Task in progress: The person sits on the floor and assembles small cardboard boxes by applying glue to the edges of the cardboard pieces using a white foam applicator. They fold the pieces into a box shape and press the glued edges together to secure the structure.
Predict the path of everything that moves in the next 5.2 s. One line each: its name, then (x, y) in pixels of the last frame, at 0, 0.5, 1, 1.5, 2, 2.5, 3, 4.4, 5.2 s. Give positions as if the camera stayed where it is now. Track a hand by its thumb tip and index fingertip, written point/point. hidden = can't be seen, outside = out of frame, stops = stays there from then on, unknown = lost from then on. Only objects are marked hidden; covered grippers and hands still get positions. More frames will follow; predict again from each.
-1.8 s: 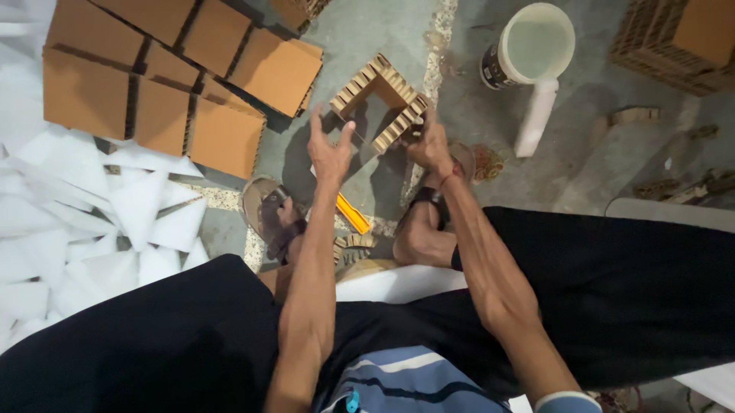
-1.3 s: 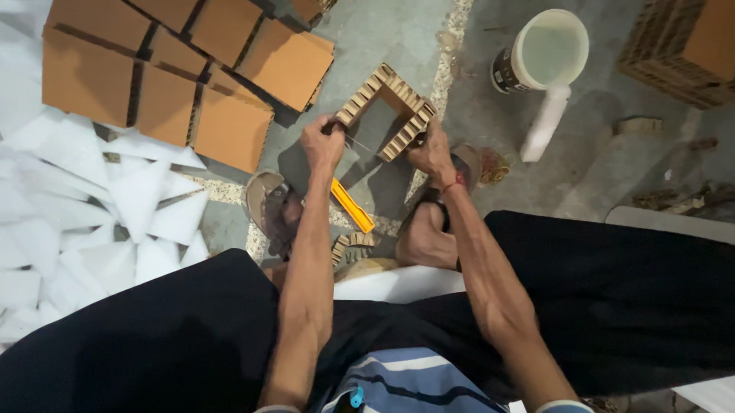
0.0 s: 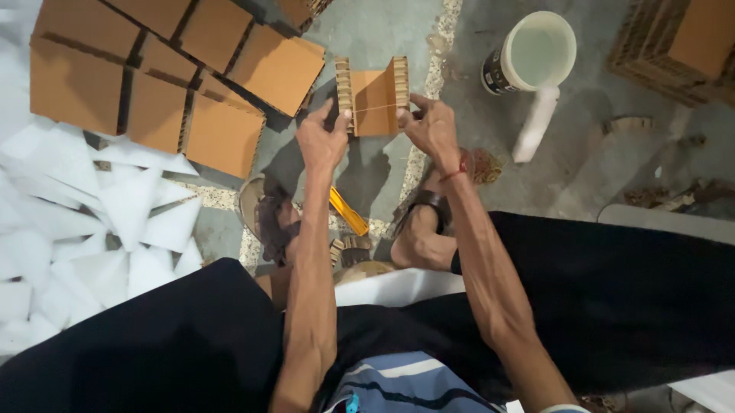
U-shaped folded honeycomb cardboard piece: (372, 99) (372, 94) (371, 94) (368, 96) (377, 92) (367, 103) (461, 27) hidden hidden
three-panel honeycomb cardboard strip: (215, 33) (215, 33) (215, 33) (215, 33) (215, 33) (215, 33) (215, 33) (215, 33) (256, 38)
left hand: (346, 111)/(329, 98) (344, 109)/(333, 95) (344, 108)/(333, 96) (342, 60)/(332, 48) (352, 62)/(341, 43) (347, 73)/(337, 66) (343, 71)/(352, 69) (256, 79)/(253, 75) (288, 76)/(277, 71)
right hand: (402, 110)/(408, 95) (400, 110)/(409, 101) (399, 109)/(408, 101) (396, 53)/(418, 37) (406, 59)/(420, 45) (382, 110)/(404, 88) (519, 27)/(507, 43) (338, 99)/(346, 67) (310, 126)/(329, 51)

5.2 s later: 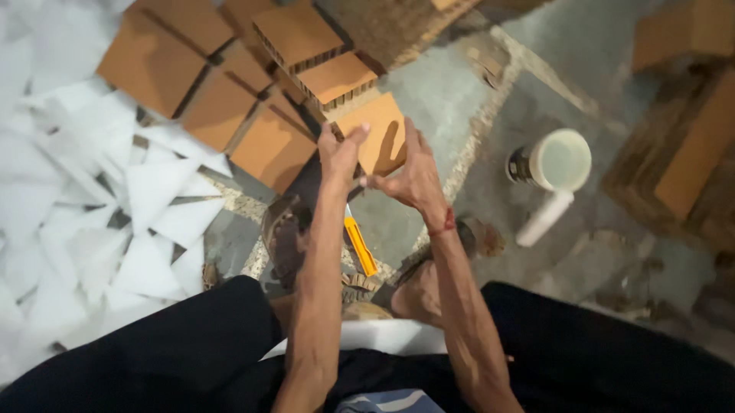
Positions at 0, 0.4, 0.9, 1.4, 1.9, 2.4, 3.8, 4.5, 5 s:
three-panel honeycomb cardboard strip: (336, 79) (398, 110) (460, 190) (503, 191) (499, 187) (508, 184) (489, 140) stops
white foam applicator: (544, 218) (544, 218) (565, 232) (649, 216) (662, 190) (592, 209) (533, 152) (563, 197) (558, 155)
left hand: (358, 124)/(346, 114) (418, 165)/(406, 148) (461, 233)/(448, 209) (475, 192)/(481, 168) (463, 190)/(458, 178) (477, 194)/(473, 176) (454, 181)/(455, 156) (453, 184)/(454, 149) (459, 190)/(463, 160)
right hand: (370, 178)/(409, 118) (544, 202)/(518, 195) (572, 237)/(560, 226) (631, 204)/(642, 208) (641, 186)/(643, 185) (597, 204)/(585, 208) (513, 158)/(525, 143) (535, 204)/(549, 188) (526, 160)/(541, 147)

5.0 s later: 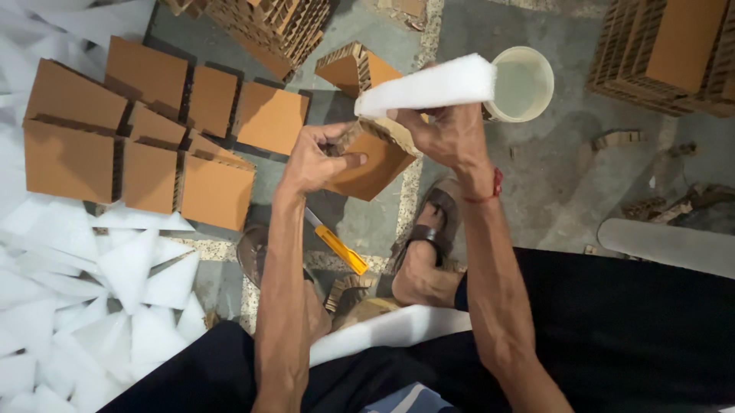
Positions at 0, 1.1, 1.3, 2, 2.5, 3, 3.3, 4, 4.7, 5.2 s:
three-panel honeycomb cardboard strip: (379, 101) (374, 96) (371, 105) (368, 114) (370, 109) (403, 88) (383, 115) (368, 142) (365, 125) (369, 137)
white foam applicator: (426, 88) (425, 98) (466, 120) (486, 113) (473, 120) (595, 105) (599, 87) (578, 63) (571, 69) (549, 88)
left hand: (364, 161)/(362, 128) (359, 157)/(355, 124) (345, 155)/(344, 121) (344, 158)/(344, 123) (346, 154)/(345, 116) (365, 137)/(368, 88) (354, 161)/(351, 134) (331, 169)/(326, 152) (376, 129)/(348, 104) (371, 132)/(353, 106)
right hand: (390, 109)/(399, 89) (406, 115)/(413, 97) (448, 135)/(456, 116) (447, 140)/(459, 115) (447, 139)/(458, 122) (547, 101)/(567, 94) (558, 95)/(584, 85) (558, 73)/(568, 66) (555, 80)/(561, 79) (532, 102)/(534, 101)

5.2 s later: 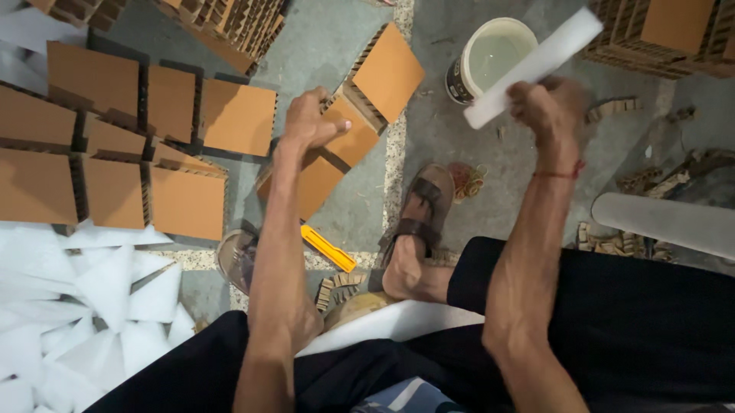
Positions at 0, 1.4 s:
white foam applicator: (534, 68) (404, 103)
left hand: (346, 127)/(326, 98) (353, 143)/(346, 120)
right hand: (516, 85)/(519, 83) (388, 110)/(398, 99)

